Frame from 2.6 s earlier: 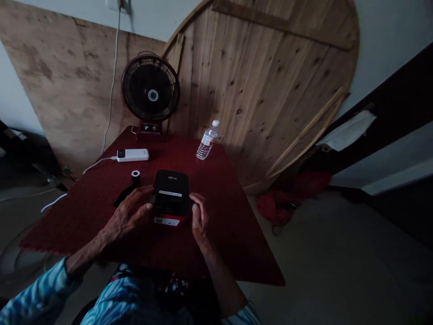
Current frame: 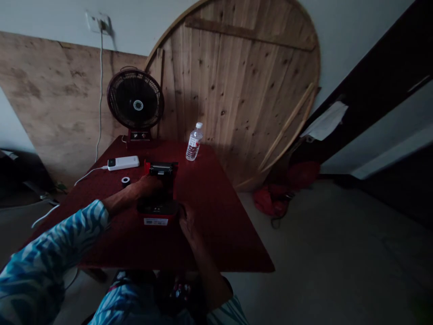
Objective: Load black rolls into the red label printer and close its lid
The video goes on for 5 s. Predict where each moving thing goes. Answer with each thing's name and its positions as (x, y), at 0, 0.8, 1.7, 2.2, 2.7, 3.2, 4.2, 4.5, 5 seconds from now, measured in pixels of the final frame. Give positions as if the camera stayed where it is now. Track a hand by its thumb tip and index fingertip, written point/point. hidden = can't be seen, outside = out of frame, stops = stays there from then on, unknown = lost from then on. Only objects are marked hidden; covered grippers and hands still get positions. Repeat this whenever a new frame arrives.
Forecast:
black roll with white core: (126, 182) (126, 182) (128, 184) (140, 188) (155, 192) hidden hidden hidden hidden
black roll with white core: hidden (185, 198) (210, 203) stops
left hand: (160, 192)/(163, 194) (179, 201)/(188, 196) (128, 187)/(129, 182) unknown
right hand: (179, 206)/(173, 202) (183, 204)/(185, 190) (216, 200)/(216, 195) (223, 200)/(218, 196) (221, 200)/(215, 197) (217, 200)/(212, 198) (212, 186)/(209, 179) (184, 166)/(179, 164) (178, 196)/(175, 199)

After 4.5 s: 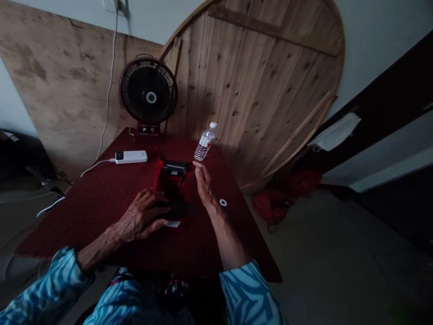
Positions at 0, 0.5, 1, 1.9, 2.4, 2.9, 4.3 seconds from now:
black roll with white core: hidden hidden hidden hidden (167, 199) hidden (123, 178)
left hand: (166, 222)/(171, 211) (163, 219)/(168, 205) (158, 209)/(162, 195) (156, 197)/(157, 178) (153, 195)/(155, 178) (175, 190)/(176, 191) (127, 181)/(127, 166)
right hand: (200, 167)/(192, 164) (192, 199)/(187, 201) (192, 200)/(186, 203) (190, 201)/(183, 195) (190, 199)/(181, 196) (188, 197)/(182, 194) (201, 197)/(198, 187)

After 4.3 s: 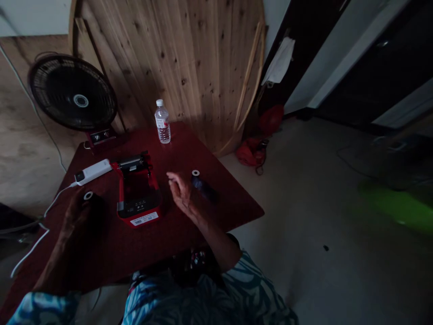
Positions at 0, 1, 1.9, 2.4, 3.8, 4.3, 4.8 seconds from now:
black roll with white core: (196, 178) (164, 209) (142, 189) hidden hidden hidden hidden
left hand: (96, 202)/(89, 188) (150, 217)/(155, 203) (133, 194)/(137, 185) (141, 187)/(143, 188) (134, 221)/(141, 211) (131, 219)/(124, 199) (95, 215)/(96, 203)
right hand: (171, 182)/(165, 175) (157, 214)/(148, 203) (185, 194)/(181, 190) (185, 194)/(180, 192) (155, 179)/(150, 184) (159, 190)/(152, 192) (172, 187)/(167, 183)

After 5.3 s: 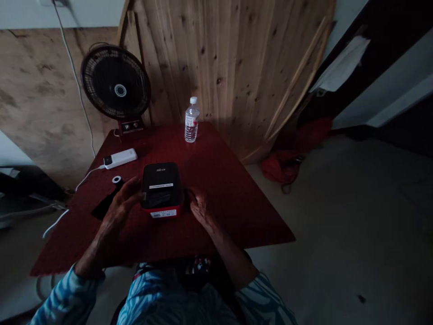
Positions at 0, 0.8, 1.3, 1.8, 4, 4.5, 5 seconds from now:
black roll with white core: (118, 183) (118, 183) (118, 183) (118, 183) (161, 179) hidden hidden
left hand: (144, 190)/(140, 175) (146, 194)/(149, 174) (159, 185)/(159, 182) (165, 171)/(165, 167) (158, 182)/(163, 168) (158, 177)/(167, 175) unknown
right hand: (187, 190)/(180, 190) (183, 192)/(176, 190) (183, 191)/(177, 189) (185, 191)/(177, 189) (210, 187)/(212, 173) (211, 187)/(213, 173) (214, 182)/(215, 173)

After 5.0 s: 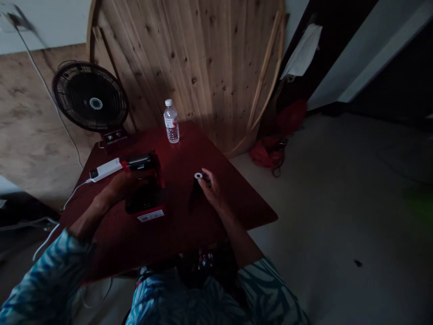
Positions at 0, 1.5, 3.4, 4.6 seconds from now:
right hand: (199, 179)/(200, 170) (159, 193)/(152, 187) (154, 216)/(148, 208) (181, 203)/(174, 186)

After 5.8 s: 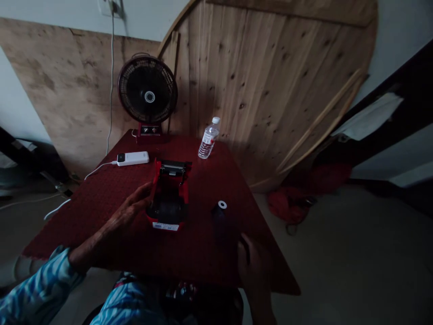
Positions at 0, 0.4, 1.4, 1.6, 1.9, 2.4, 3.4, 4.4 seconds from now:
black roll with white core: (168, 202) hidden hidden (119, 187) stops
right hand: (240, 243)/(240, 234) (241, 244)/(239, 236) (241, 245)/(238, 237) (240, 244)/(237, 236) (239, 244)/(236, 236) (238, 234)/(236, 224) unknown

